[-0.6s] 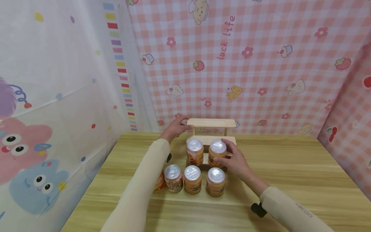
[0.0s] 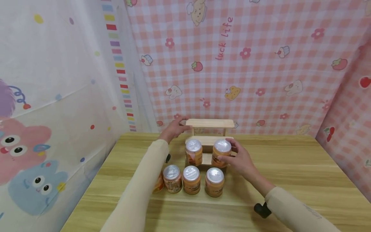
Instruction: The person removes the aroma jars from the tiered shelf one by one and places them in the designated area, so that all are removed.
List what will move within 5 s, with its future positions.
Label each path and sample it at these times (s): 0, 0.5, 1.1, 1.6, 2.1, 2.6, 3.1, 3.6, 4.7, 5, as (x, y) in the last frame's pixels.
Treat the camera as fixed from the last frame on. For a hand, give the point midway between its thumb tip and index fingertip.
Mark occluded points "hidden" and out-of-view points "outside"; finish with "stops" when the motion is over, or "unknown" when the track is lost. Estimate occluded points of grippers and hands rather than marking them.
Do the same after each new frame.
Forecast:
orange aroma jar with silver lid: (221, 153) (232, 157) (237, 169) (238, 178) (236, 180) stops
right hand: (220, 146) (229, 151) (235, 161) (235, 170) (234, 172) (236, 163) (226, 149) (208, 142) (193, 145) (193, 145)

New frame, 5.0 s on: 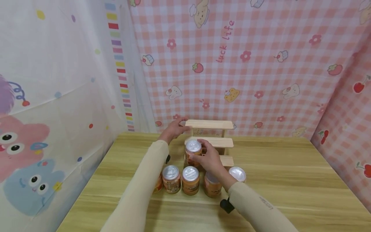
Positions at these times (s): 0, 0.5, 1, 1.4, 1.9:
orange aroma jar with silver lid: (194, 153) (199, 147) (217, 143) (234, 144) (250, 153)
right hand: (193, 146) (197, 141) (217, 136) (233, 137) (249, 146)

